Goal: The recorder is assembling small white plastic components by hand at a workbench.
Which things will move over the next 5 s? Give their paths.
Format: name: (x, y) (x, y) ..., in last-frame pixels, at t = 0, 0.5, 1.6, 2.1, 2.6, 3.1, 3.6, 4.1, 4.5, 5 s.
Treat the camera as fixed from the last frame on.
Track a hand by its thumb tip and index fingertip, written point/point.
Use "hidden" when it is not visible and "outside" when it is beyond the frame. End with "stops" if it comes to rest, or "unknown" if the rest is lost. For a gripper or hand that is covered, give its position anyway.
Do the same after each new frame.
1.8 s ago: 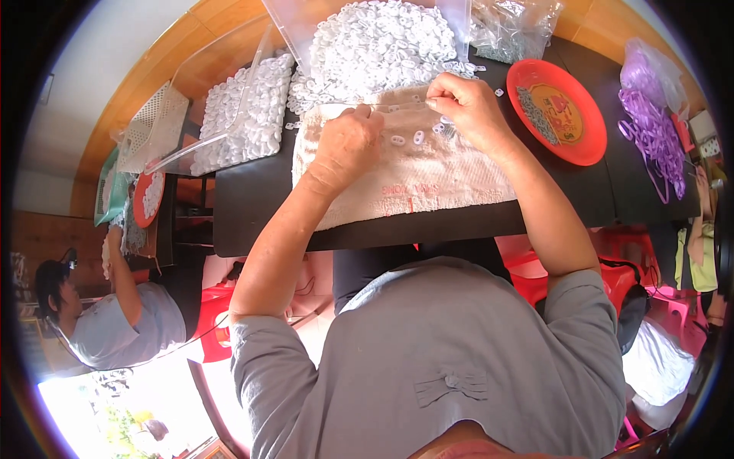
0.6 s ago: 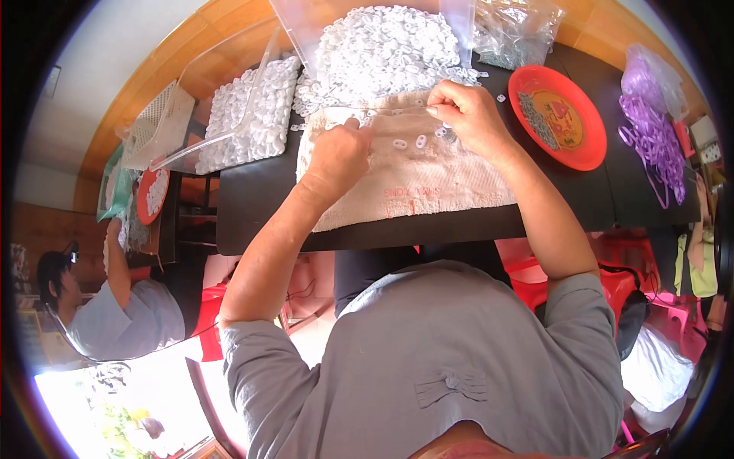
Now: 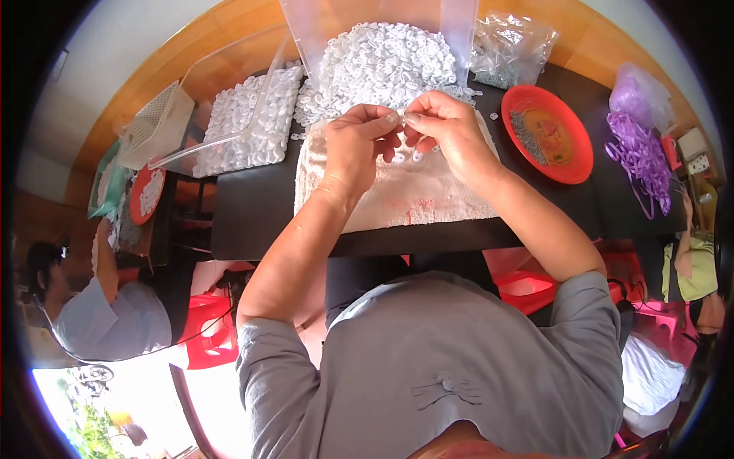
white plastic base piece: (399, 119) (407, 123) (402, 132) (399, 128) (404, 133) hidden hidden hidden hidden (365, 115)
white oval plastic cap: (398, 157) (398, 157) (398, 157) (398, 157) (398, 157) (398, 157) (398, 157) (398, 157) (398, 157) (400, 137)
left hand: (391, 114)/(393, 117) (404, 124)/(403, 124) (401, 136)/(398, 134) (397, 132)/(393, 131) (399, 135)/(399, 136) (378, 127)/(382, 129) (354, 118)/(358, 119) (344, 117)/(349, 110) (340, 111)/(341, 110) (361, 114)/(363, 115)
right hand: (410, 115)/(408, 119) (413, 117)/(409, 120) (412, 131)/(409, 132) (414, 122)/(409, 123) (410, 133)/(409, 136) (387, 126)/(392, 124) (374, 126)/(378, 119) (357, 125)/(361, 119) (428, 97)/(432, 94) (404, 151)/(410, 147)

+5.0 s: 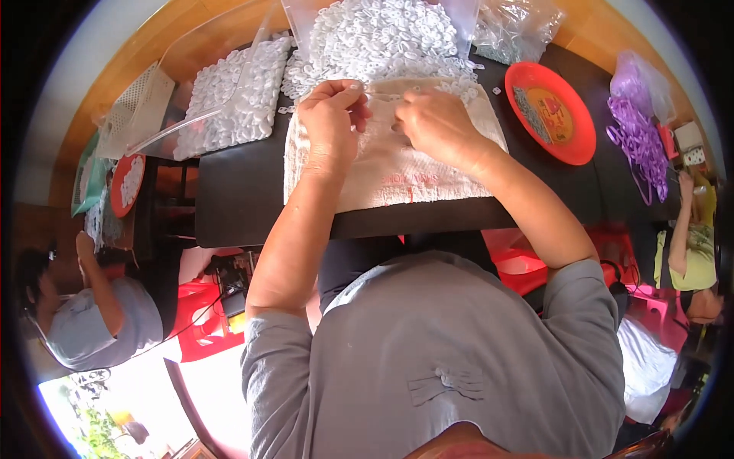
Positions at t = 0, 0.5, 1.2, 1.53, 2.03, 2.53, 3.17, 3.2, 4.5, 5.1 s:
white plastic base piece: (360, 86) (374, 86) (388, 91) (393, 91) (408, 111) (417, 119) (407, 119) (407, 119) hidden hidden
white oval plastic cap: (399, 109) (404, 85) (400, 89) (397, 84) (405, 96) (409, 99) (399, 102) (399, 102) hidden hidden
left hand: (356, 85)/(358, 86) (367, 86)/(369, 89) (383, 93)/(383, 95) (390, 94)/(389, 95) (406, 107)/(403, 91) (416, 114)/(405, 93) (410, 113)/(399, 102) (409, 113)/(397, 102) (397, 136)/(394, 134) (406, 93)/(414, 101)
right hand: (401, 125)/(408, 121) (405, 86)/(408, 89) (409, 83)/(404, 85) (407, 85)/(402, 88) (415, 88)/(412, 98) (415, 89)/(414, 105) (407, 95)/(407, 114) (406, 95)/(407, 114) (425, 140)/(417, 141) (425, 97)/(425, 95)

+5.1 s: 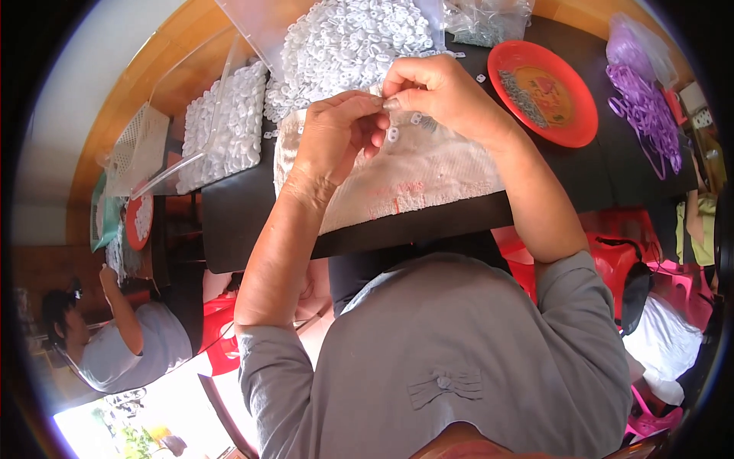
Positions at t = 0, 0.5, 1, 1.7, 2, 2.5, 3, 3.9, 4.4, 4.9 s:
white plastic base piece: hidden hidden (401, 100) (368, 99) (368, 99) (369, 99) (367, 105) (373, 106) (350, 99) (355, 102)
left hand: (374, 101)/(384, 108) (409, 109)/(409, 101) (403, 100)/(403, 101) (366, 96)/(369, 97) (365, 97)/(368, 97) (366, 97)/(369, 97) (365, 102)/(365, 103) (372, 105)/(372, 106) (350, 97)/(351, 100) (354, 100)/(354, 101)
right hand: (394, 102)/(394, 99) (411, 68)/(410, 68) (409, 66)/(411, 68) (387, 85)/(385, 88) (388, 88)/(388, 91) (388, 92)/(390, 92) (388, 99)/(380, 98) (389, 100)/(386, 99) (396, 95)/(396, 92) (399, 140)/(411, 132)

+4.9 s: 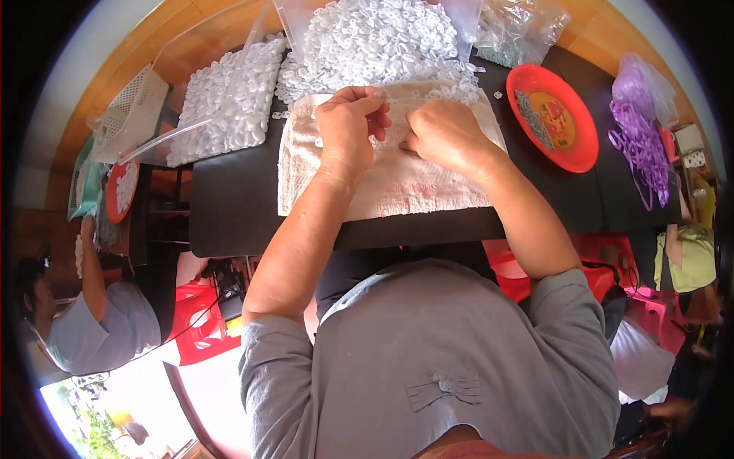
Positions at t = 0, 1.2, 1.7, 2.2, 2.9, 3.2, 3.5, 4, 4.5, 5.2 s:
white oval plastic cap: hidden (414, 89) (414, 88) (411, 89) (422, 99) (425, 108) (420, 113) (405, 103) hidden hidden
white plastic base piece: (378, 96) (397, 95) (404, 99) (411, 104) (424, 120) (433, 131) (428, 133) (416, 119) (187, 79) hidden
left hand: (378, 93)/(377, 95) (393, 94)/(392, 97) unknown
right hand: (413, 141)/(426, 136) (416, 85)/(413, 94) (417, 83)/(412, 93) (420, 85)/(416, 96) (426, 92)/(429, 111) (429, 97)/(429, 116) (423, 106)/(428, 123) (412, 95)/(414, 116) (456, 129)/(451, 125) (434, 107)/(433, 104)

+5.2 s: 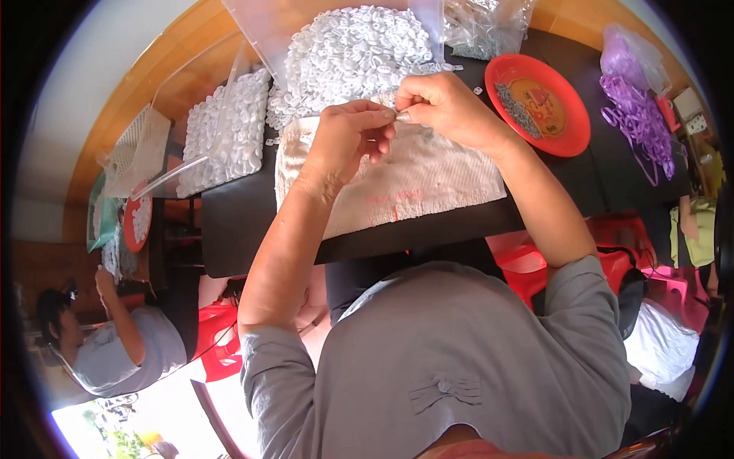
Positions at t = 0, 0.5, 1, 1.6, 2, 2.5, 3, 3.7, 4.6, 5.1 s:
left hand: (387, 112)/(391, 119) (395, 118)/(399, 124) (393, 124)/(396, 127) (394, 126)/(395, 126) (385, 121)/(392, 123) (386, 102)/(383, 97) (395, 111)/(394, 106) (400, 115)/(396, 115) (387, 112)/(390, 115) (394, 114)/(393, 114)
right hand: (409, 115)/(408, 112) (415, 117)/(414, 116) (413, 119)/(410, 116) (406, 114)/(407, 117) (403, 122)/(400, 120) (416, 98)/(417, 103) (412, 105)/(417, 109) (405, 103)/(403, 103) stops

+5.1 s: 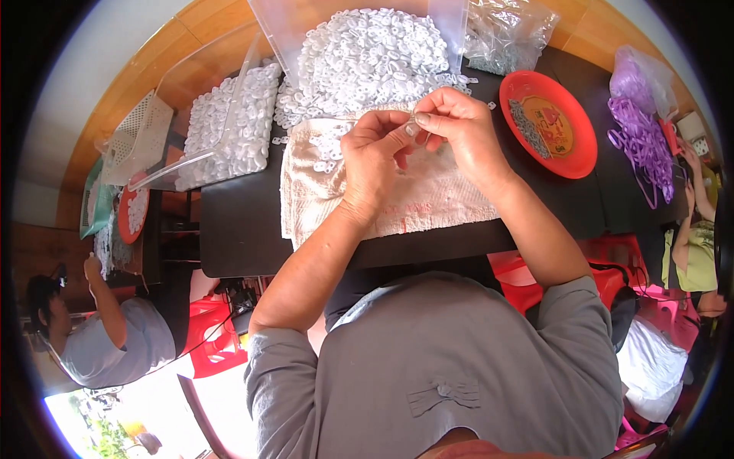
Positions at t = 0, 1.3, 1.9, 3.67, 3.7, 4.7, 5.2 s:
white plastic base piece: (412, 129) (404, 121) (403, 124) (411, 132) (409, 131) (358, 115) (380, 117)
left hand: (409, 123)/(409, 122) (401, 125)/(402, 122) (401, 129)/(401, 127) (415, 134)/(412, 136) (418, 136)/(414, 137) (357, 113)/(358, 113) (378, 116)/(378, 116)
right hand: (422, 116)/(419, 116) (420, 119)/(419, 117) (420, 123)/(418, 118) (419, 110)/(418, 112) (420, 103)/(419, 106) (413, 99)/(394, 89) (438, 106)/(436, 102)

